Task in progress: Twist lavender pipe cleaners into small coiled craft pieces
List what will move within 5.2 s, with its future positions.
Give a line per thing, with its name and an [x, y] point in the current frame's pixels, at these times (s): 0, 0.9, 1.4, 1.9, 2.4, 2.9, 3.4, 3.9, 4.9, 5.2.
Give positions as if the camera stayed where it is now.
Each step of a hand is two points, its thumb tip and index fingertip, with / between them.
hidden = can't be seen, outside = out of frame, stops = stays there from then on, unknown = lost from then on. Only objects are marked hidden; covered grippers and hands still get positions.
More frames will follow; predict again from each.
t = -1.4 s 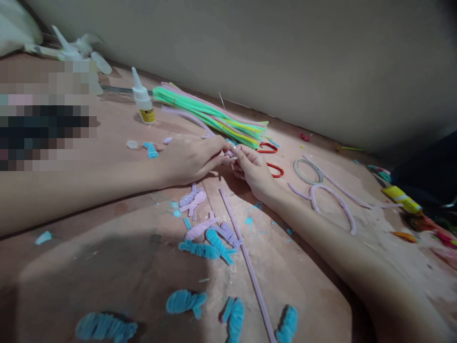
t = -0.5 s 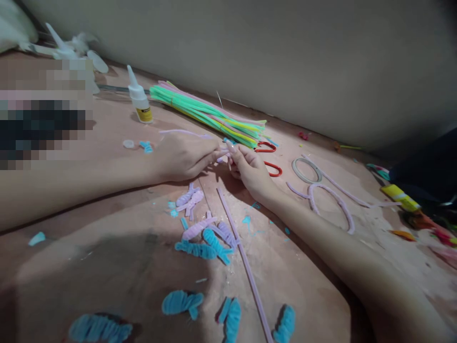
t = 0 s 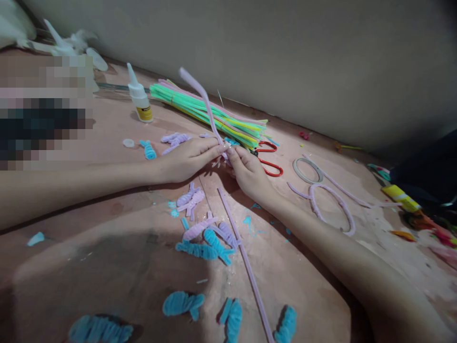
lavender pipe cleaner: [220, 143] [217, 143] [221, 144] [222, 148] [220, 145] [222, 147] [227, 149] [230, 150] stops
left hand: [227, 146]/[215, 163] [234, 136]/[215, 161] [233, 148]/[218, 165] [216, 153]/[221, 156] [231, 138]/[215, 156] [225, 146]/[217, 159] [232, 162]/[228, 164] [223, 164]/[218, 172] [227, 161]/[221, 145] [226, 155]/[221, 147]
right hand: [226, 144]/[227, 163] [226, 142]/[226, 160] [230, 138]/[232, 155] [232, 136]/[231, 158] [224, 146]/[226, 156] [214, 156]/[223, 164] [230, 138]/[223, 140] [231, 134]/[235, 148] unknown

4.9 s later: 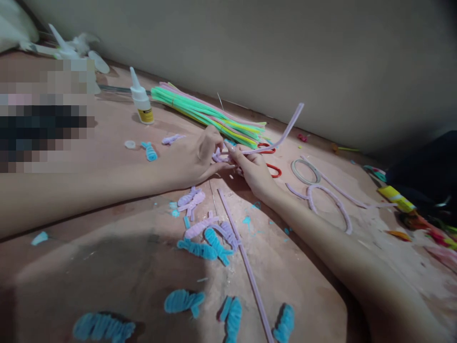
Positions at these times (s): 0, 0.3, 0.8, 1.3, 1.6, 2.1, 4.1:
left hand: [227, 162]/[221, 147] [226, 157]/[221, 149] [222, 160]/[222, 159] [219, 164]/[219, 161] [217, 168]/[214, 172] [235, 162]/[220, 177] [231, 155]/[226, 153]

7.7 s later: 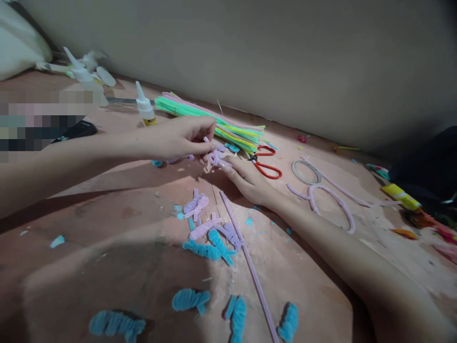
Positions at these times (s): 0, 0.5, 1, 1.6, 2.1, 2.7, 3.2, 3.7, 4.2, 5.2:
lavender pipe cleaner: [215, 157] [216, 167] [221, 163] [216, 166] [216, 166] [222, 156] [221, 159] [220, 160] [219, 165] [220, 155]
right hand: [220, 167]/[215, 173] [219, 172]/[211, 177] [221, 162]/[218, 171] [217, 169]/[208, 174] [219, 169]/[208, 171] [225, 155]/[219, 161] [219, 163]/[214, 167] [218, 166]/[215, 169] [220, 167]/[223, 174] [228, 152]/[222, 167]

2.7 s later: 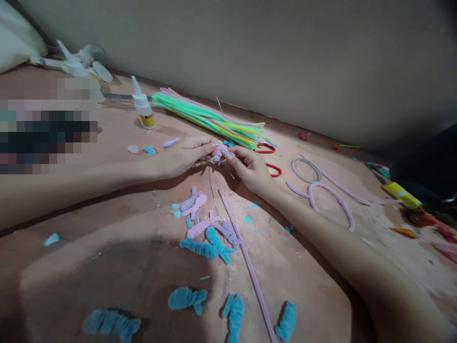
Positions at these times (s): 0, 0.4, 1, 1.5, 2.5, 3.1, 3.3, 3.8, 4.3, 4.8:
lavender pipe cleaner: [220, 153] [219, 157] [219, 158] [217, 163] [218, 152] [221, 152] [221, 150] [223, 152] [218, 161] [213, 186]
left hand: [223, 146]/[216, 157] [231, 149]/[214, 164] [222, 149]/[215, 162] [215, 168]/[207, 167] [225, 147]/[211, 163] [223, 143]/[209, 157] [218, 136]/[207, 159] [219, 148]/[215, 160] [212, 152]/[213, 152] [219, 195]/[205, 190]
right hand: [223, 152]/[217, 159] [217, 161]/[212, 164] [216, 163]/[213, 167] [218, 164]/[222, 172] [226, 149]/[221, 165] [234, 139]/[223, 171] [230, 142]/[230, 170] [241, 136]/[236, 151] [254, 129]/[249, 145] [251, 127]/[246, 146]

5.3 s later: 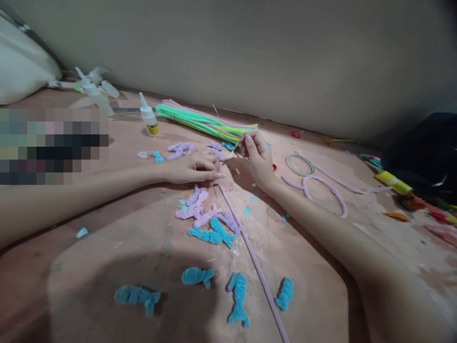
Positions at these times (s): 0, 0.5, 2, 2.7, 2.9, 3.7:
lavender pipe cleaner: [336, 180] [336, 180] [332, 150] [292, 146] [292, 147] [306, 150]
left hand: [223, 178]/[206, 189] [224, 154]/[231, 141] [233, 148]/[235, 138] [262, 136]/[257, 137] [275, 145]/[273, 146] [278, 146]/[277, 147]
right hand: [248, 131]/[241, 143] [250, 134]/[256, 133] [330, 151]/[325, 153] [293, 154]/[288, 144] [292, 151]/[291, 148] [313, 141]/[305, 141]

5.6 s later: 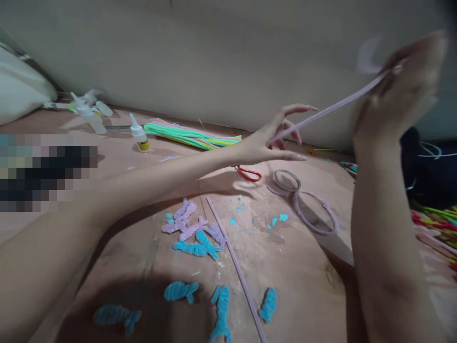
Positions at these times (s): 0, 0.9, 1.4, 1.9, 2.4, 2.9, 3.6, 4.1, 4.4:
lavender pipe cleaner: [333, 107] [201, 128] [194, 133] [191, 156] [209, 171] [205, 177] [201, 181] [198, 172] [197, 171]
left hand: [294, 157]/[306, 119] [194, 158]/[191, 145] [195, 157]/[194, 142] unknown

